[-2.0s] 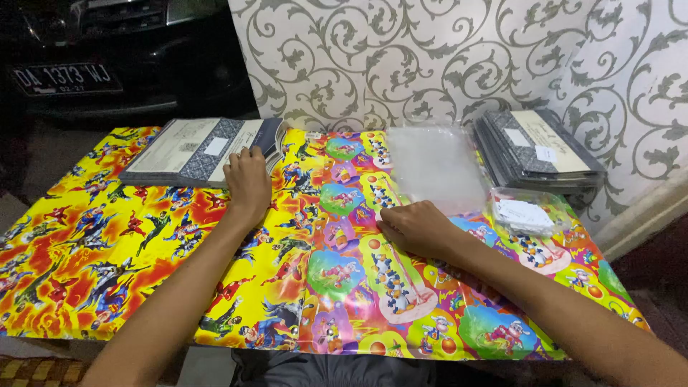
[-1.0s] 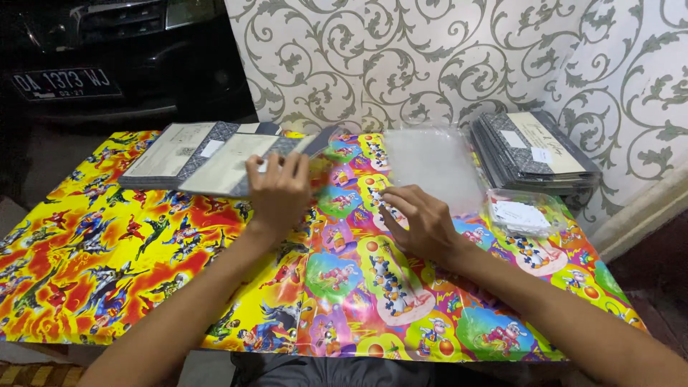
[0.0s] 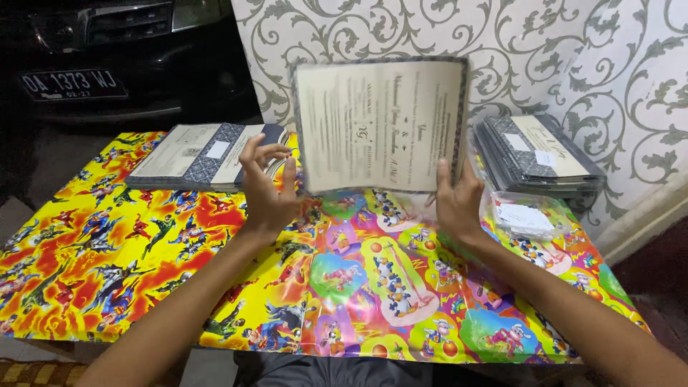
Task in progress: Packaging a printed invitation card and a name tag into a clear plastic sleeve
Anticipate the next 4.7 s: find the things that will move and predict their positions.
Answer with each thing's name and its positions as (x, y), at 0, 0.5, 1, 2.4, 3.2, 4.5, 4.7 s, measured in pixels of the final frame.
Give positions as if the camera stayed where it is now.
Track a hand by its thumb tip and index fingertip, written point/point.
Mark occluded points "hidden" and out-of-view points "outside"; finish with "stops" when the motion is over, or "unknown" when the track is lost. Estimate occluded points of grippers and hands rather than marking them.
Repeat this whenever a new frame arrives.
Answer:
navy and cream invitation card: (382, 126) (366, 170) (368, 213) (362, 226) (361, 252) (356, 251) (356, 251)
left hand: (292, 158)/(264, 136) (264, 167)/(278, 133) (362, 241)/(365, 196) (367, 248)/(371, 211) (349, 219)/(355, 209) (355, 216)/(353, 192) (355, 216)/(353, 192)
right hand: (440, 160)/(438, 168) (408, 195)/(412, 198) (393, 222)/(386, 201) (392, 225)/(383, 205) (387, 235)/(370, 217) (357, 284)/(354, 223) (357, 285)/(354, 223)

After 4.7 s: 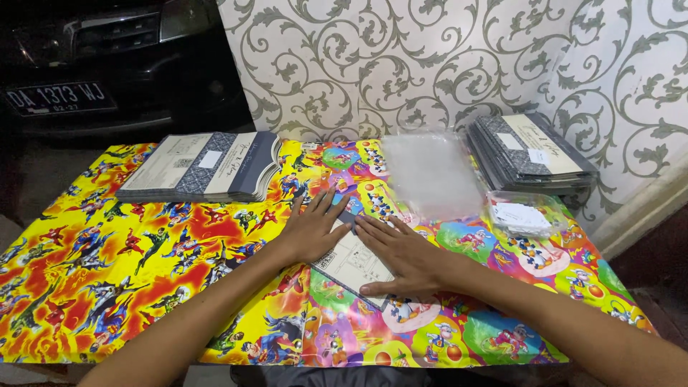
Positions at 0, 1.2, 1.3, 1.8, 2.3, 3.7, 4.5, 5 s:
navy and cream invitation card: (355, 258) (355, 258) (354, 258) (354, 258) (358, 260) (369, 205) (372, 229) (374, 249)
left hand: (352, 222)/(350, 198) (352, 222)/(351, 199) (352, 223)/(351, 200) (348, 222)/(341, 209) (338, 214)/(339, 206) (347, 201)/(350, 205) (345, 214)/(333, 216) (349, 235)/(355, 211)
right hand: (358, 293)/(352, 229) (356, 295)/(350, 231) (355, 295)/(351, 230) (356, 294)/(349, 231) (373, 236)/(370, 216) (393, 193)/(390, 213) (403, 207)/(374, 203) (382, 217)/(375, 219)

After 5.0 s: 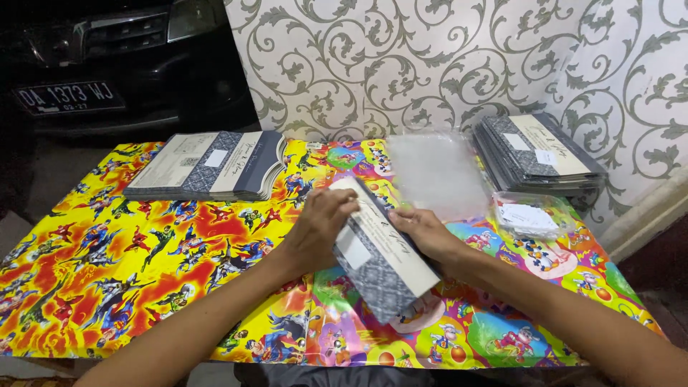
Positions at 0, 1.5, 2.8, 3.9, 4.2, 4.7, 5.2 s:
navy and cream invitation card: (378, 249) (381, 256) (380, 202) (396, 192) (395, 189) (363, 197) (349, 206)
left hand: (353, 236)/(359, 212) (359, 220)/(371, 210) (343, 196)/(345, 202) (370, 227)/(357, 236) (365, 218)/(354, 229) (332, 185)/(337, 203) (335, 204)/(325, 186)
right hand: (386, 217)/(379, 219) (387, 213)/(373, 225) (413, 193)/(407, 200) (432, 188)/(419, 195) (431, 187)/(417, 199) (412, 196)/(400, 225) (419, 212)/(424, 204)

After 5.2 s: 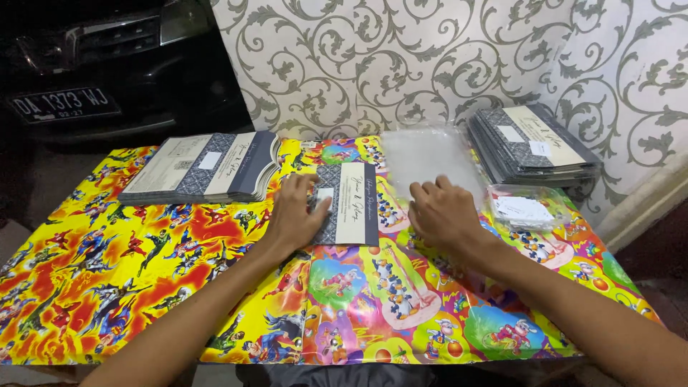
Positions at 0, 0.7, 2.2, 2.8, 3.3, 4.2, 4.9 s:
navy and cream invitation card: (344, 203) (338, 202) (316, 198) stops
clear plastic sleeve: hidden (431, 169) (430, 169) (429, 170) (426, 174) (383, 210) (379, 195)
left hand: (329, 202)/(319, 184) (337, 214)/(332, 191) (337, 216)/(334, 201) (333, 209)/(327, 201) (334, 210)/(329, 199) (337, 212)/(342, 208) (325, 189)/(325, 183)
right hand: (413, 206)/(418, 199) (401, 211)/(418, 192) (420, 207)/(432, 199) (423, 218)/(432, 212) (418, 176)/(420, 176) (378, 250)/(375, 246) (427, 169)/(439, 180)

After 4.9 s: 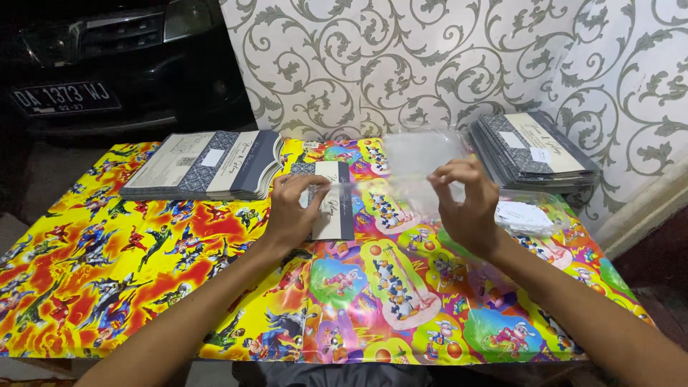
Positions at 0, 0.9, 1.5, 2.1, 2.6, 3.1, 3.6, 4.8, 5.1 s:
left hand: (328, 189)/(328, 184) (316, 179)/(319, 181) (316, 185)/(318, 187) (362, 223)/(356, 219) (334, 187)/(336, 190) (335, 194)/(311, 169) (359, 234)/(344, 183) (361, 245)/(364, 190) (360, 240)/(360, 186)
right hand: (431, 172)/(442, 183) (431, 159)/(436, 166) (406, 183)/(396, 200) (402, 194)/(396, 191) (390, 211)/(393, 186) (402, 193)/(404, 178) (417, 212)/(425, 204) (414, 245)/(422, 232) (416, 236)/(422, 225)

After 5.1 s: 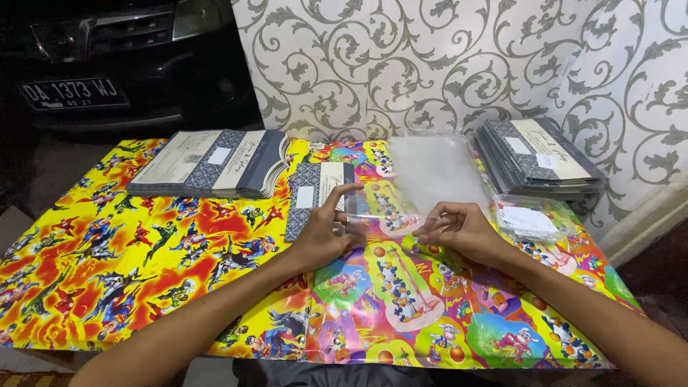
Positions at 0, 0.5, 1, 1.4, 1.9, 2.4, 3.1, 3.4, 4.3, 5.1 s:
left hand: (364, 242)/(365, 188) (367, 262)/(384, 199) (363, 275)/(378, 203) (357, 270)/(371, 194) (366, 270)/(376, 196) (362, 255)/(370, 190) (359, 242)/(368, 199) (362, 242)/(368, 209) (361, 239)/(358, 244) (312, 213)/(282, 203)
right hand: (420, 240)/(426, 229) (433, 254)/(419, 231) (430, 269)/(406, 228) (432, 271)/(411, 232) (432, 228)/(424, 225) (430, 225)/(430, 220) (433, 214)/(437, 203) (412, 246)/(410, 223) (400, 262)/(400, 253) (406, 254)/(402, 242)

